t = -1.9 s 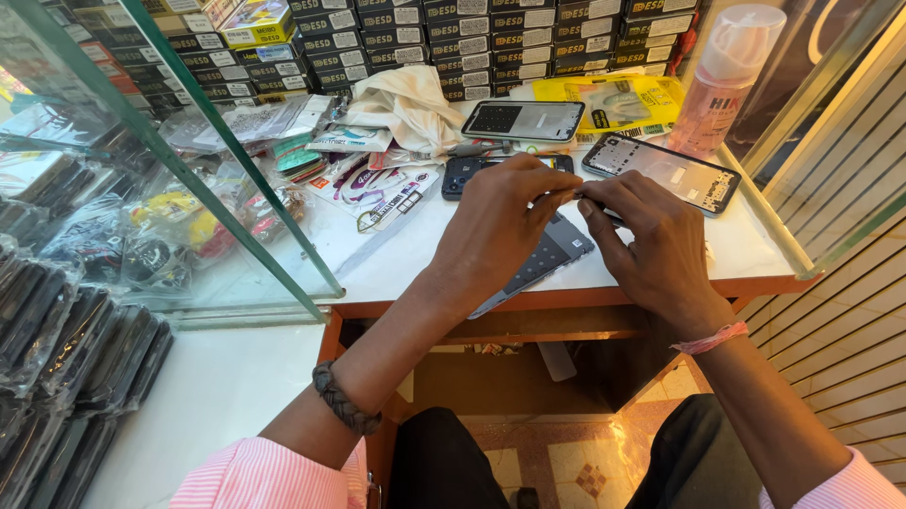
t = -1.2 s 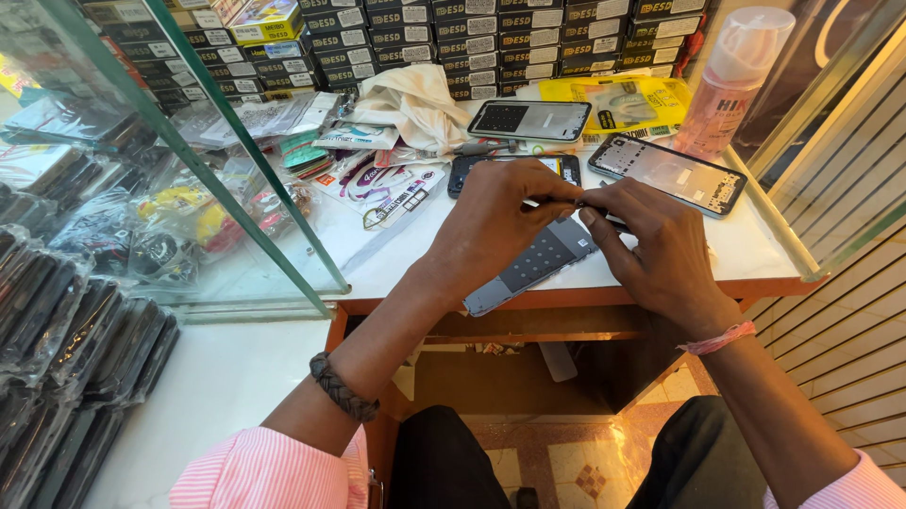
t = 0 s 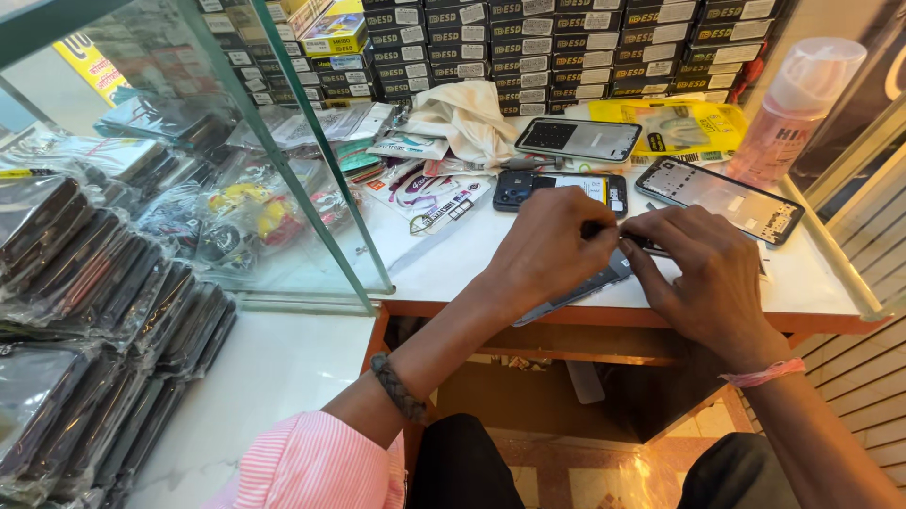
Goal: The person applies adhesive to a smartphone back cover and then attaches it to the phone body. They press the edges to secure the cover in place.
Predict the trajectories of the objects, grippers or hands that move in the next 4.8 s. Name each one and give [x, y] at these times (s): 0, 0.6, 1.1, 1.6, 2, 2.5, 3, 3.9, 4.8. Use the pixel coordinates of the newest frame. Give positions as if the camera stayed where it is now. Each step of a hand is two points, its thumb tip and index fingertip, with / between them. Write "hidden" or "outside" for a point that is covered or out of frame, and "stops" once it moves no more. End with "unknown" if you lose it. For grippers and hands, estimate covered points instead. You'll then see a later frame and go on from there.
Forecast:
black and yellow glue tube: [651, 245] [673, 235] [682, 234] [688, 237] [689, 238] [688, 238] [667, 244] [666, 249] [657, 254]
left hand: [612, 230]/[615, 221] [623, 229]/[618, 214] [632, 221]/[638, 200] [638, 220]/[644, 200] [638, 222]/[644, 202] [639, 220]/[645, 200] [628, 228]/[632, 214] [617, 227]/[625, 229] [620, 235]/[624, 236]
right hand: [628, 245]/[631, 231] [643, 229]/[646, 217] [651, 226]/[648, 206] [659, 226]/[654, 206] [658, 226]/[655, 208] [657, 225]/[652, 209] [640, 233]/[639, 218] [636, 239]/[634, 226] [631, 242]/[634, 235]

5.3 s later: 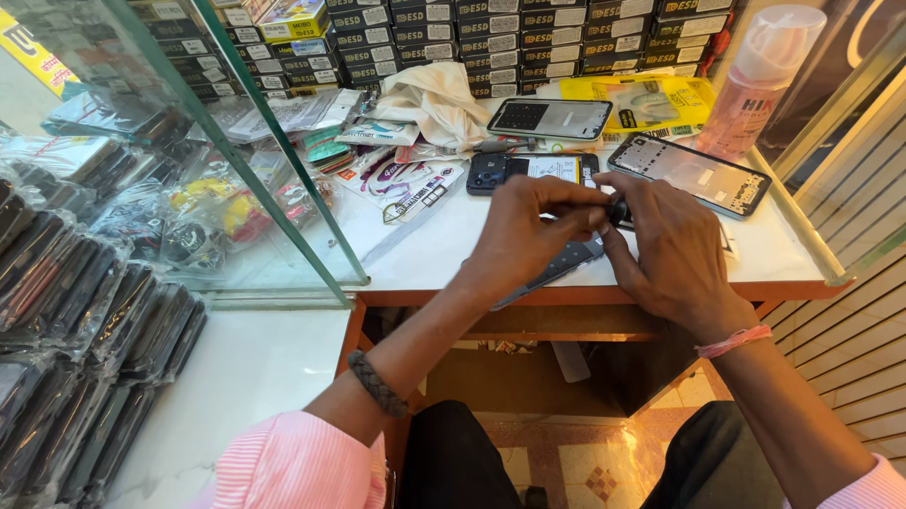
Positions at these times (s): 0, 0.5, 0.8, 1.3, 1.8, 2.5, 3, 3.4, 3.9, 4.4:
black and yellow glue tube: [620, 215] [623, 212] [621, 211] [620, 214] [646, 177] [613, 199] [623, 191] [624, 192] [627, 195] [632, 199]
left hand: [604, 208]/[612, 190] [590, 212]/[585, 195] [587, 204]/[580, 194] [600, 201]/[594, 206] [571, 171]/[577, 159] [590, 170]/[566, 199] [597, 171]/[575, 195] [597, 171]/[573, 197] [603, 175]/[585, 194] [606, 182]/[593, 191]
right hand: [602, 227]/[606, 174] [599, 225]/[609, 165] [596, 226]/[609, 164] [595, 229]/[607, 165] [613, 191]/[647, 163] [607, 219]/[621, 178] [606, 210]/[624, 166] [605, 211]/[626, 169] [607, 216]/[626, 172] [611, 218]/[628, 173]

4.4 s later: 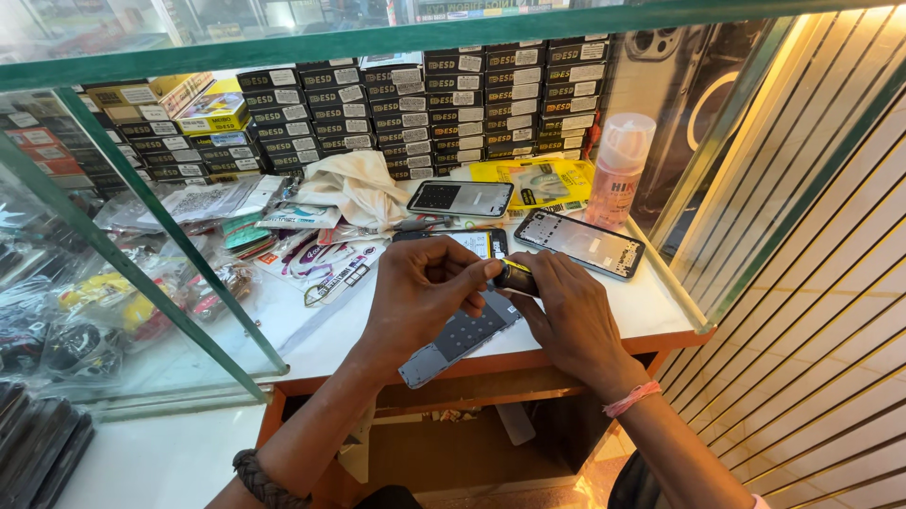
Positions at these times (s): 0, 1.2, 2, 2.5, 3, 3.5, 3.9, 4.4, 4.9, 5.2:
black and yellow glue tube: [520, 277] [521, 267] [518, 263] [521, 262] [515, 265] [509, 278] [431, 215] [292, 284] stops
smartphone body with battery: [457, 242] [457, 242] [457, 242] [457, 242] [457, 242] [457, 242] [457, 242] [457, 242] [447, 256] [441, 259]
left hand: [493, 266]/[486, 273] [413, 330]/[419, 323] [437, 332]/[424, 330] [428, 330]/[408, 333] [429, 300]/[399, 312] [481, 271]/[465, 278] [392, 186]/[383, 189] [337, 274]/[352, 248] [440, 283]/[447, 203] [437, 296]/[437, 209]
right hand: [507, 294]/[515, 255] [513, 282]/[523, 246] [509, 283]/[521, 247] [512, 280]/[523, 244] [512, 284]/[518, 243] [497, 297]/[501, 251] [493, 294]/[535, 214] [524, 268]/[528, 236] [538, 263]/[536, 233] [539, 259]/[540, 229]

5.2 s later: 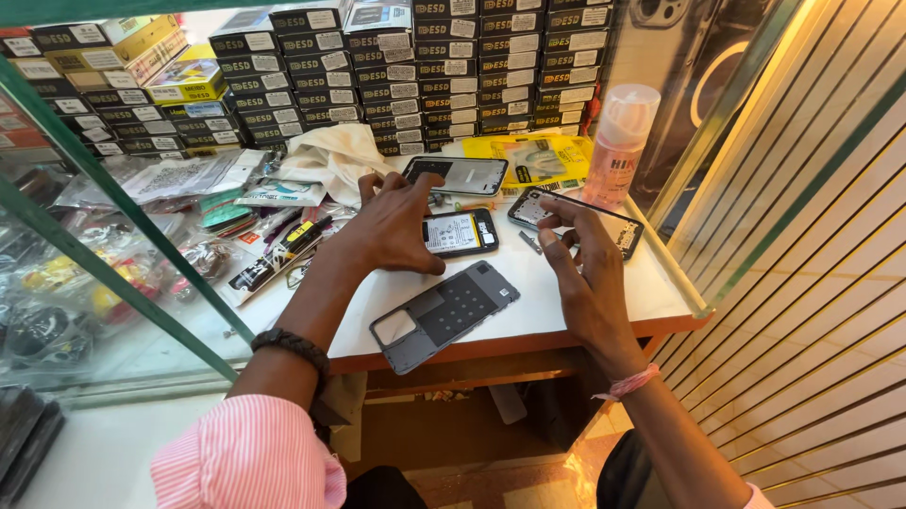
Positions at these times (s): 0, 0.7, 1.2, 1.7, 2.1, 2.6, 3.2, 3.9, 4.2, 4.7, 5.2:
blue phone back cover: [444, 315] [451, 318] [459, 329] [480, 331] [480, 265] [507, 258] [552, 175] [549, 169] [487, 244] [461, 281] [461, 291]
smartphone body with battery: [442, 235] [433, 256] [454, 266] [465, 260] [465, 260] [465, 260] [465, 260] [464, 293] [455, 310] stops
left hand: [437, 274]/[438, 183] [434, 287]/[437, 180] [463, 298]/[457, 208] [453, 369]/[445, 319] [457, 288]/[435, 273] [490, 286]/[463, 245] [442, 291]/[424, 163] [442, 321]/[433, 211] [371, 279]/[387, 224] [374, 280]/[395, 245] [405, 279]/[403, 264]
right hand: [546, 237]/[547, 205] [490, 348]/[482, 280] [541, 272]/[529, 238] [563, 257]/[544, 223] [521, 296]/[580, 198] [496, 300]/[512, 220] [547, 246]/[580, 193] [551, 242]/[567, 203] [502, 294]/[517, 232] [486, 322]/[484, 257] [488, 328]/[482, 263]

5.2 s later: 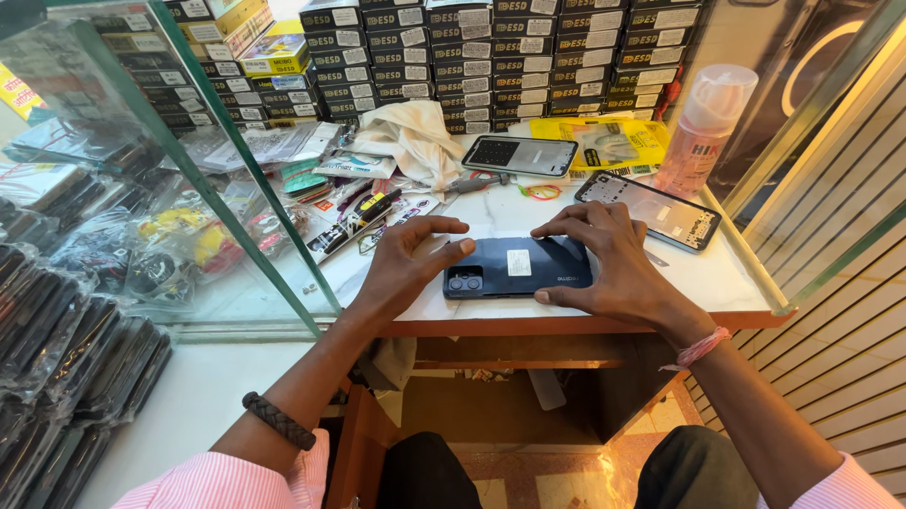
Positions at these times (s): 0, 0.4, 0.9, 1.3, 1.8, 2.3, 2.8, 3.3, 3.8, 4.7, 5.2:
left hand: [463, 250]/[460, 235] [463, 248]/[463, 238] [447, 250]/[462, 235] [445, 253]/[461, 237] [449, 254]/[461, 238] [446, 255]/[465, 247] [480, 291]/[470, 252] [470, 292]/[478, 259] [458, 301]/[483, 258] [467, 304]/[469, 301] [465, 301]/[464, 236]
right hand: [542, 304]/[540, 239] [540, 307]/[539, 243] [540, 309]/[537, 244] [542, 308]/[539, 246] [541, 307]/[539, 244] [538, 290]/[538, 245] [538, 292]/[539, 246] [544, 292]/[529, 254] [553, 290]/[509, 279] stops

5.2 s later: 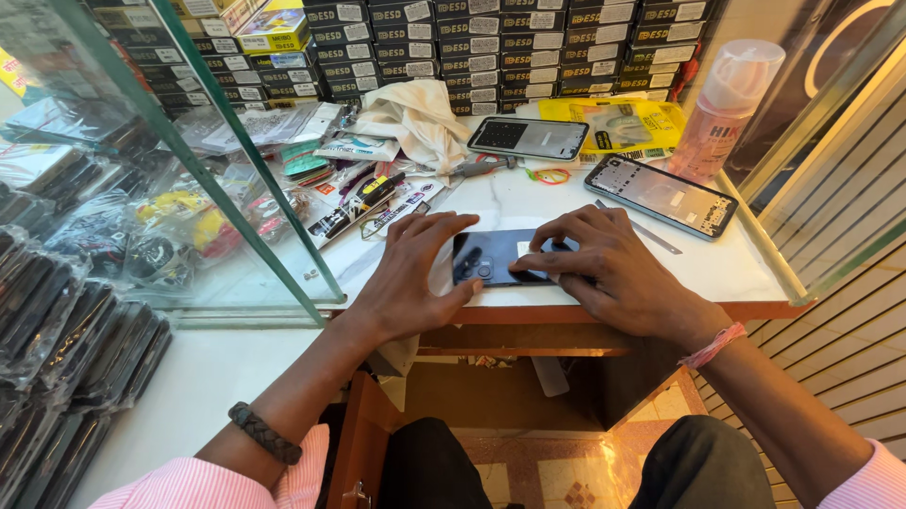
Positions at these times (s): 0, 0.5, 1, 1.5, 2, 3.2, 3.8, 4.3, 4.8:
left hand: [473, 287]/[473, 220] [481, 274]/[474, 216] [485, 274]/[476, 217] [481, 267]/[474, 214] [476, 291]/[484, 224] [469, 269]/[487, 245] [477, 264]/[480, 247] [466, 268]/[484, 250] [481, 268]/[478, 252]
right hand: [561, 284]/[516, 264] [544, 291]/[515, 264] [535, 305]/[505, 270] [533, 302]/[506, 269] [547, 307]/[528, 255] [549, 271]/[525, 243] [547, 276]/[523, 246] [546, 275]/[525, 244] [544, 273]/[535, 246]

